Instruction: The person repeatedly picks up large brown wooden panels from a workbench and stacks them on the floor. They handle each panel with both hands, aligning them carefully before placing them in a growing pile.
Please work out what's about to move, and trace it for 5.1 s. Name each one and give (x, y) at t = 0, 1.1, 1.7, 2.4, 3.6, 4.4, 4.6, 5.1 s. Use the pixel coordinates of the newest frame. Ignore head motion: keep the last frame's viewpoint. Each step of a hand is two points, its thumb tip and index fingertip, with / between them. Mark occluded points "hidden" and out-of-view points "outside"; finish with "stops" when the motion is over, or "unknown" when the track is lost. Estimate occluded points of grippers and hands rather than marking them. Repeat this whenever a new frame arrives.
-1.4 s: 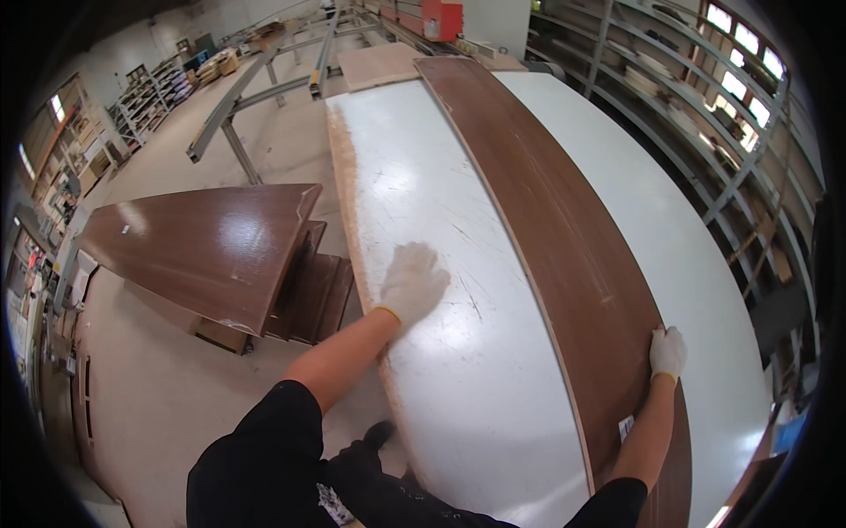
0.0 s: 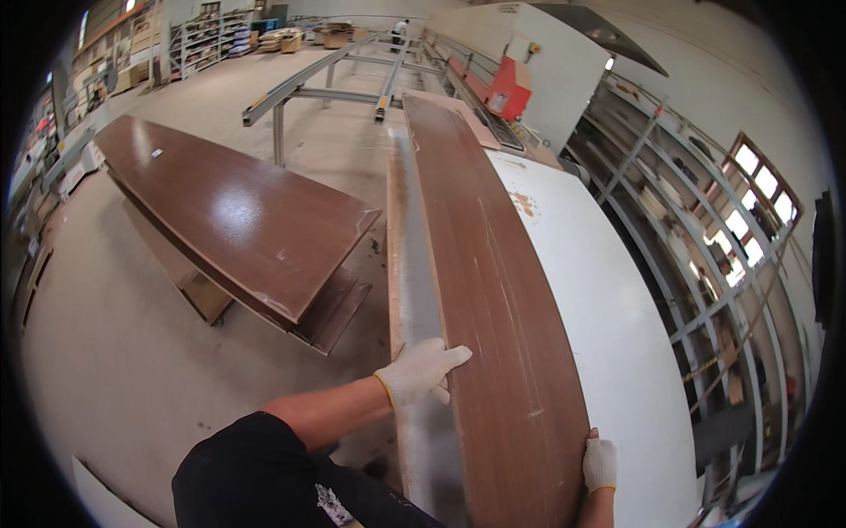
long glossy brown wooden panel: (509, 323) (259, 237) (234, 228) (239, 218) (308, 265) (241, 209) (228, 199) (200, 191)
left hand: (467, 351)/(454, 369) (211, 259)/(221, 272) (192, 240)/(203, 251) (172, 203)/(174, 226) (198, 236)/(181, 232) (185, 208)/(173, 209) (190, 201)/(179, 201) (183, 184)/(168, 183)
right hand: (597, 427)/(585, 453) (382, 226)/(401, 249) (331, 195)/(344, 211) (292, 171)/(311, 182) (628, 398)/(622, 411) (479, 324)/(489, 334) (434, 292)/(450, 282) (369, 285)/(393, 265)

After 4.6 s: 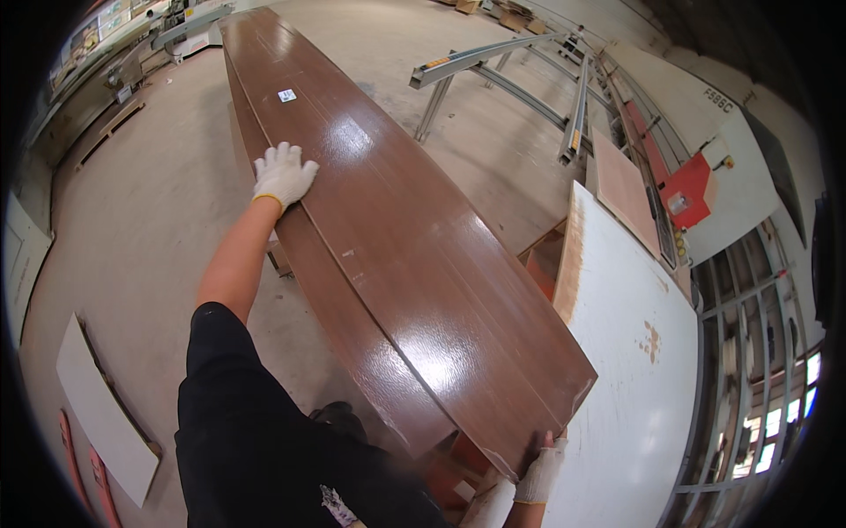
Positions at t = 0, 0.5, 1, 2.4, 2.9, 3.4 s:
long glossy brown wooden panel: (370, 205) (331, 165) (335, 171) (375, 202) (385, 194) (385, 192)
left hand: (313, 167)/(296, 155) (310, 135)/(290, 122) (307, 131)/(292, 121) (300, 117)/(290, 108) (300, 117)/(290, 108) (332, 130)/(323, 128)
right hand: (545, 431)/(561, 416) (491, 390)/(523, 376) (493, 397)/(533, 380) (407, 500)/(414, 504) outside (396, 509)/(401, 511)

